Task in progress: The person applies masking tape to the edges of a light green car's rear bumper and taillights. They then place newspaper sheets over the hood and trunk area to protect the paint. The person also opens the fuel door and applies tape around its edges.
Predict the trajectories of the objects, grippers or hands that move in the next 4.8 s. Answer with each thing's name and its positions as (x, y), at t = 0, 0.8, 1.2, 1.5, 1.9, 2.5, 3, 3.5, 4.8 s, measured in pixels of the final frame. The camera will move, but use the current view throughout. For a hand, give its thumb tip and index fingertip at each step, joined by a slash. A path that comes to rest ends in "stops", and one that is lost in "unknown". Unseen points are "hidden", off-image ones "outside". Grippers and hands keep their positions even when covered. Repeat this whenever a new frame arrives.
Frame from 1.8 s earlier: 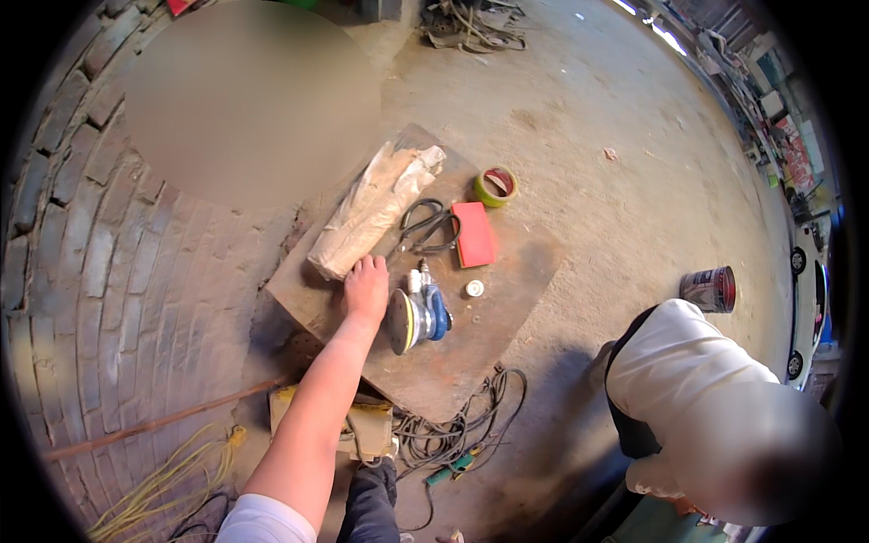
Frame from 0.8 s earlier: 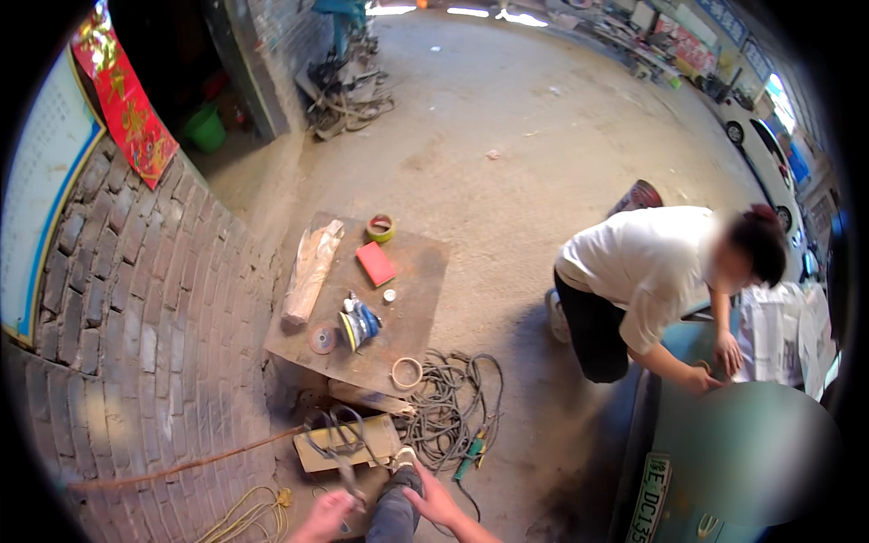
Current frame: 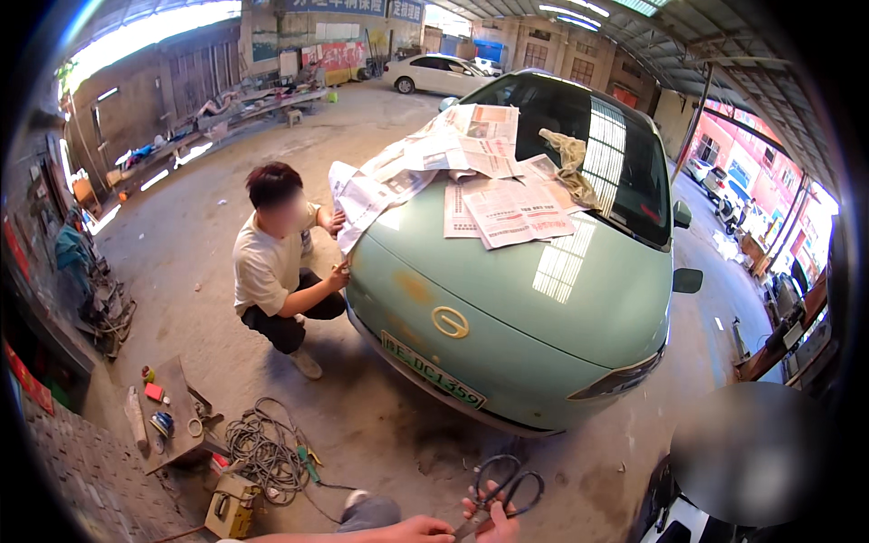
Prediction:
large black-handled scissors: (497, 497) (682, 458) (706, 425) (730, 388) (751, 326) (722, 281) (705, 264) (681, 285) (684, 274)
left hand: (447, 537)/(447, 542) (640, 477)/(636, 476) (682, 442)/(678, 442) (709, 411)/(705, 411) (715, 359)/(713, 360) (719, 304)/(717, 306) (712, 285)/(708, 286) (696, 276)/(685, 284) (697, 281)/(687, 287)
right hand: (486, 500)/(480, 485) (667, 465)/(663, 458) (689, 433)/(684, 431) (723, 394)/(719, 394) (744, 341)/(741, 341) (721, 290)/(718, 289) (709, 282)/(702, 282) (682, 296)/(677, 300) (688, 287)/(682, 287)

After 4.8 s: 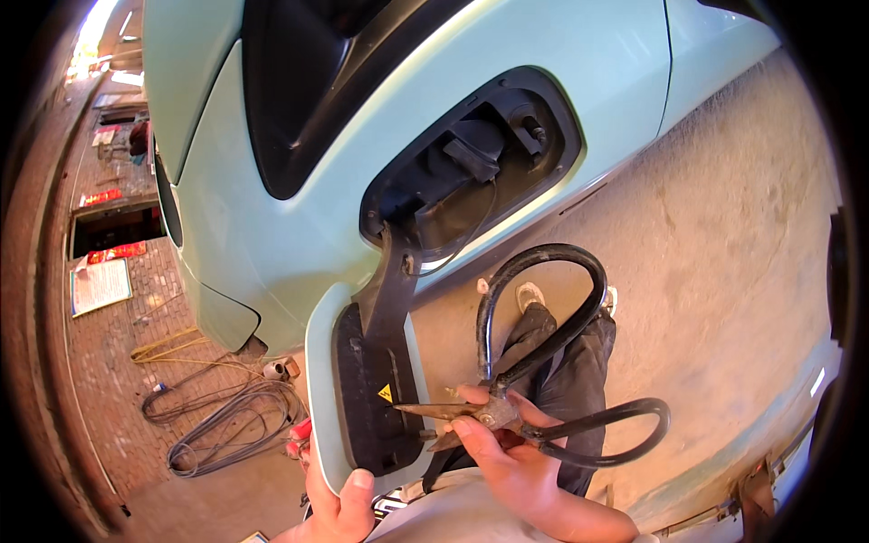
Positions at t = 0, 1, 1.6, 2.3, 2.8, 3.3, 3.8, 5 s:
large black-handled scissors: (530, 380) (503, 370) (493, 362) (523, 339) (607, 322) (589, 370) (321, 366) (223, 322)
light green charging port cover: (358, 391) (360, 392) (365, 406) (351, 436) (399, 468) (420, 434) (355, 413) (261, 401)
left hand: (356, 476)/(334, 410) (353, 471)/(350, 426) (362, 488)/(366, 459) (358, 496)/(370, 499) (392, 509)/(403, 509) (412, 460)/(419, 456) (363, 442)/(370, 436) (261, 410)/(267, 410)
right hand: (453, 425)/(459, 391) (475, 392)/(465, 373) (473, 385)/(462, 369) (494, 375)/(481, 354) (575, 355)/(564, 335) (568, 471)/(575, 444) (288, 466)/(306, 459) (198, 337)/(208, 347)

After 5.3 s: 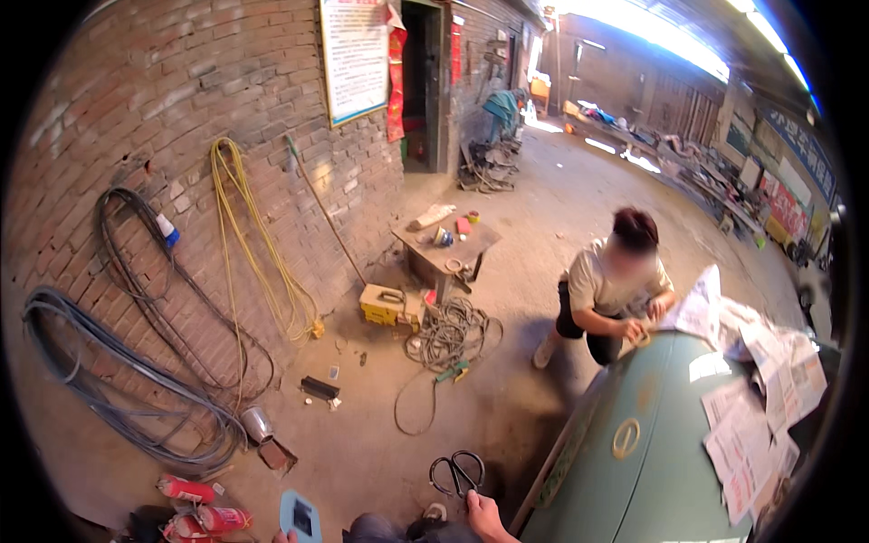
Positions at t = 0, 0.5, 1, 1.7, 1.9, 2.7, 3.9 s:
large black-handled scissors: (459, 478) (489, 403) (452, 319) (459, 273) (459, 273) (459, 273) hidden
light green charging port cover: (300, 519) (300, 479) (305, 349) (327, 310) (343, 298) (445, 508) hidden
left hand: (294, 531)/(291, 534) (289, 473)/(288, 481) (302, 347)/(304, 358) (309, 318)/(303, 331) (317, 305)/(311, 317) (369, 500)/(402, 516) unknown
right hand: (473, 492)/(467, 509) (480, 397)/(478, 400) (450, 305)/(446, 309) (392, 312)/(387, 320) (394, 317)/(390, 327) (425, 524)/(433, 513) unknown

